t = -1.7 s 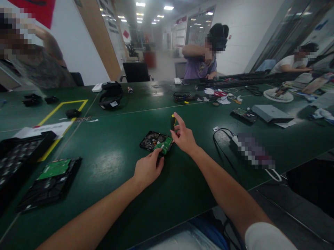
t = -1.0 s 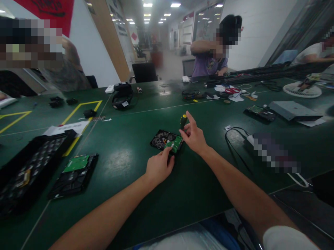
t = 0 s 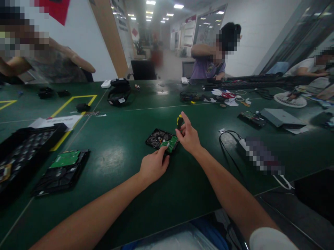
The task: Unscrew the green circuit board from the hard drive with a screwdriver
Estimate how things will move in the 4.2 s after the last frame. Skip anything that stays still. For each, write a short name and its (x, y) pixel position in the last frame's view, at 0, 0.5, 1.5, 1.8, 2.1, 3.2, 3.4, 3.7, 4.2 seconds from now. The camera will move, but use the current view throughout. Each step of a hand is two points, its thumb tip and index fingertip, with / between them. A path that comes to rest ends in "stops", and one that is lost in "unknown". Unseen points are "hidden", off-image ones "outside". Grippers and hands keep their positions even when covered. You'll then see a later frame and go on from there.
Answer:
yellow and dark green screwdriver: (179, 124) (181, 123) (182, 122) (182, 121) (183, 121) (185, 125) stops
right hand: (178, 130)/(183, 112) (180, 131)/(185, 112) (180, 131)/(187, 112) (179, 130)/(186, 112) (182, 127)/(186, 111) (180, 128)/(185, 116) (180, 127)/(185, 114) (186, 123)/(186, 113) (185, 123)/(182, 116)

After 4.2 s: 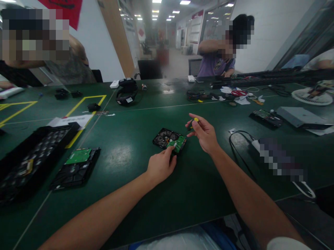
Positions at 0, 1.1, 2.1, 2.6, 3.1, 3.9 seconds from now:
right hand: (193, 122)/(190, 116) (198, 119)/(194, 120) (201, 117)/(191, 121) (196, 120)/(191, 122) stops

